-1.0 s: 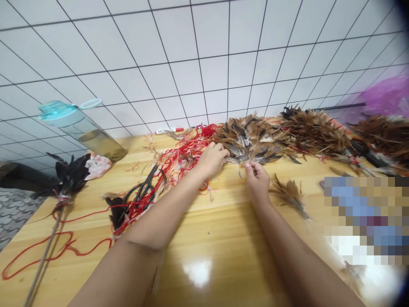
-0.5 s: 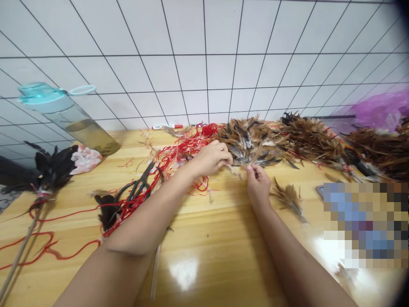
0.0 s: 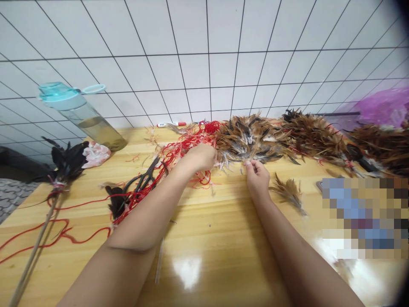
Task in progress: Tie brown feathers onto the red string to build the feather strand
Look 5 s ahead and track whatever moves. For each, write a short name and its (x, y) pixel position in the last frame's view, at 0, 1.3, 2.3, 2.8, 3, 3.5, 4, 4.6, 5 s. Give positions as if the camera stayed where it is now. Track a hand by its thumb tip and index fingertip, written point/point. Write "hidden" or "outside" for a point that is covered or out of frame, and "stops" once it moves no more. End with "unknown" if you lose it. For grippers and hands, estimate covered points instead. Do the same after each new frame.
small bunch of brown feathers: (251, 153) (241, 154) (243, 153) (245, 152) (245, 151) (242, 153) (242, 154) (242, 153) (247, 151)
left hand: (214, 159)/(212, 162) (228, 159)/(232, 162) (234, 156)/(232, 158) (239, 162)/(239, 161) (235, 160)/(237, 160) (232, 160)/(232, 162) (234, 154)/(236, 153) (240, 162)/(237, 164) (223, 156)/(223, 157)
right hand: (247, 161)/(244, 166) (236, 165)/(235, 170) (242, 162)/(239, 164) (243, 161)/(240, 165) (244, 161)/(241, 164) (240, 163)/(238, 166) (238, 164)/(237, 167) (237, 165)/(233, 167) (241, 162)/(238, 165)

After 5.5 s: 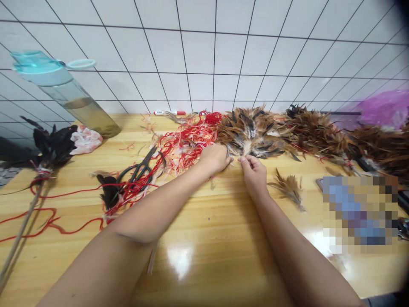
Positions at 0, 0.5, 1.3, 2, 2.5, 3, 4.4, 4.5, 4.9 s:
small bunch of brown feathers: (247, 147) (247, 147) (243, 147) (250, 146) (255, 144) (256, 145) (247, 146) stops
left hand: (232, 158)/(223, 160) (239, 151)/(233, 149) (241, 157)/(236, 154) (247, 157)/(237, 162) (240, 168)/(232, 168) (240, 173)/(231, 173) (242, 154)/(239, 156) stops
right hand: (242, 157)/(238, 161) (242, 157)/(239, 159) (237, 159)/(236, 164) (244, 156)/(242, 160) (249, 155)/(246, 159) (250, 154)/(248, 160) (242, 157)/(239, 162) (241, 157)/(239, 162) (238, 159)/(237, 165)

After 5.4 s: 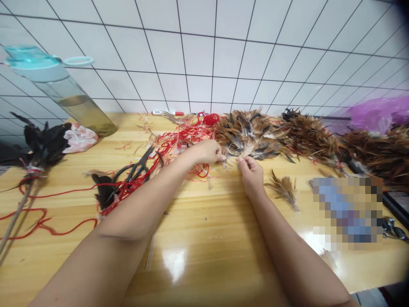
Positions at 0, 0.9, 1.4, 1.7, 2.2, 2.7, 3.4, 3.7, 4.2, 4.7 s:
left hand: (225, 159)/(217, 161) (239, 156)/(233, 155) (240, 157)/(235, 156) (241, 160)/(236, 157) (241, 157)/(234, 156) (222, 166)/(225, 167) (229, 158)/(229, 161) (231, 159)/(229, 160) (222, 142)/(225, 144) (230, 146)/(225, 145)

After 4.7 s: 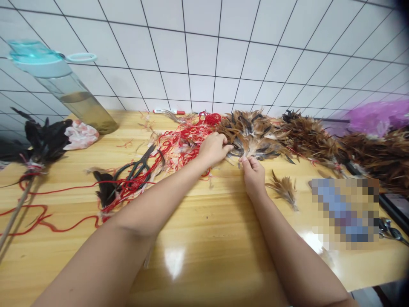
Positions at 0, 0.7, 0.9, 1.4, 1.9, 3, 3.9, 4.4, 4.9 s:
left hand: (232, 146)/(226, 145) (239, 152)/(239, 153) (240, 154)/(240, 153) (227, 161)/(229, 161) (232, 155)/(231, 159) (231, 157)/(232, 160) (236, 157)/(235, 159) (236, 158)/(236, 160) (232, 147)/(231, 147)

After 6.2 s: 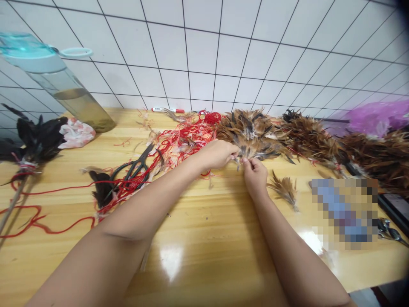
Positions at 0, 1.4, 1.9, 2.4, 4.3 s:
small bunch of brown feathers: (249, 148) hidden (251, 146) (250, 146) (259, 145)

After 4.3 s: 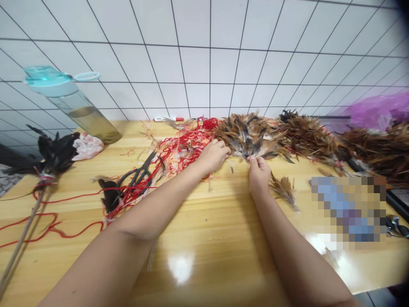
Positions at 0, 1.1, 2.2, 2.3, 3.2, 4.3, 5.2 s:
small bunch of brown feathers: (255, 147) (246, 149) hidden hidden (224, 143) stops
left hand: (228, 155)/(229, 154) (226, 157)/(228, 160) (226, 147)/(228, 149) (231, 156)/(233, 159) (233, 153)/(229, 159) (232, 152)/(227, 155) (237, 163)/(231, 162)
right hand: (251, 156)/(247, 160) (241, 160)/(239, 165) unknown

